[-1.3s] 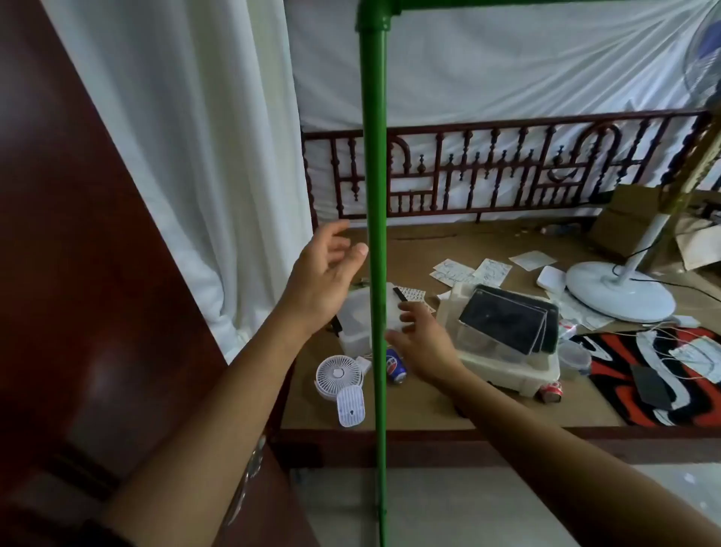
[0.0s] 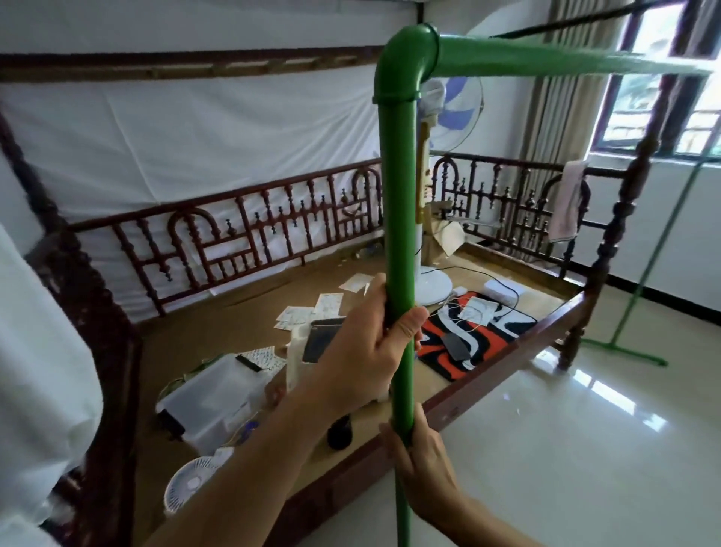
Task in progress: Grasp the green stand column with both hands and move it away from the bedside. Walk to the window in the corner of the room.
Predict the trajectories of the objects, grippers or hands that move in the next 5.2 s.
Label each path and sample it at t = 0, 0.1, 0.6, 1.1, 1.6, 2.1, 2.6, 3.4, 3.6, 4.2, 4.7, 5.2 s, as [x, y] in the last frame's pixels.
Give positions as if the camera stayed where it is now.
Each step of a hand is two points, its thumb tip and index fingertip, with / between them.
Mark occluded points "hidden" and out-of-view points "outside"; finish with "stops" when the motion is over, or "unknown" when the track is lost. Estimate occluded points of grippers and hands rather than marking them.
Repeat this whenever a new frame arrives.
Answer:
green pipe clothes stand: [400, 254] [444, 248] [614, 226] [709, 209] outside outside outside outside outside [709, 218] stops
left hand: [424, 308]/[418, 305] [469, 303]/[466, 298] [629, 277]/[618, 269] [693, 243]/[698, 229] outside outside outside outside outside outside [638, 279]/[641, 281] [687, 240]/[691, 241]
right hand: [377, 423]/[389, 428] [408, 415]/[419, 420] [535, 372]/[546, 378] [612, 327]/[617, 332] [666, 298]/[670, 305] [717, 308]/outside outside outside outside outside outside outside

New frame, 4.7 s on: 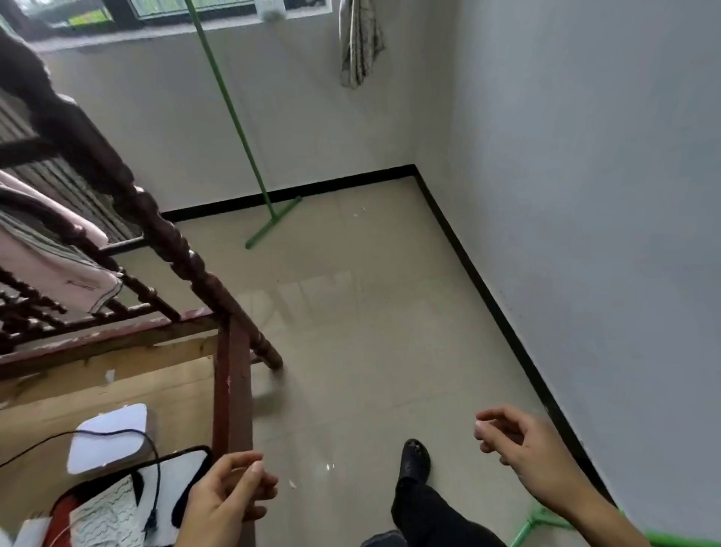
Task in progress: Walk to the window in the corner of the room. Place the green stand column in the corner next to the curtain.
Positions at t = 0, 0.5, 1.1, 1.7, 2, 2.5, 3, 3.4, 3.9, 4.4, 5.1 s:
green pipe clothes stand: [229, 104] [229, 104] [229, 104] [229, 104] [229, 104] [229, 104] outside outside outside outside outside
left hand: [260, 467]/[267, 463] [248, 268]/[254, 265] [200, 146]/[204, 142] [151, 104]/[153, 100] [113, 99]/[116, 96] [117, 13]/[119, 11] outside outside outside outside outside
right hand: [476, 428]/[474, 423] [378, 220]/[377, 216] [293, 131]/[291, 127] [211, 70]/[208, 67] [187, 71]/[184, 67] [177, 41]/[178, 37] [178, 28]/[185, 31] [207, 25]/[214, 32] [259, 15]/[264, 21] [316, 10]/[318, 12] [364, 1]/[369, 5]

